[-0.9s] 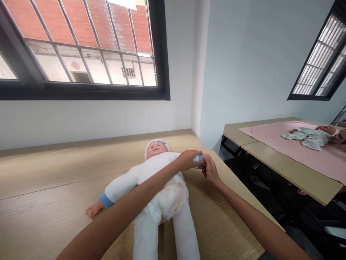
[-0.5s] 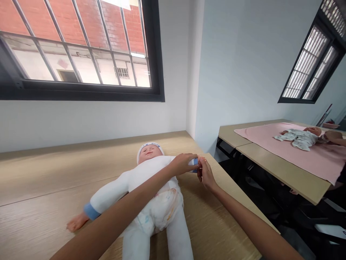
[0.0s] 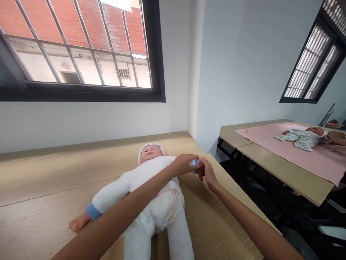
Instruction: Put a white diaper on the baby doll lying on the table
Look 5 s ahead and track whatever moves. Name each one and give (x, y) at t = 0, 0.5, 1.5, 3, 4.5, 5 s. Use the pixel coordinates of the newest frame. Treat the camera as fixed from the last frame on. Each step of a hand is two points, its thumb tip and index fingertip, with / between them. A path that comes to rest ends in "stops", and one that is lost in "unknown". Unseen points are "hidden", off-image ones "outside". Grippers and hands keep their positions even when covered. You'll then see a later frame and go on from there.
left hand: (200, 167)/(197, 166) (200, 166)/(197, 165) (146, 153)/(144, 156) (116, 195)/(124, 181) (126, 196)/(139, 173) (131, 193)/(143, 170)
right hand: (202, 159)/(201, 166) (202, 158)/(201, 166) (203, 160)/(202, 165) (202, 163)/(201, 167) (191, 169)/(190, 162) (192, 173)/(191, 167)

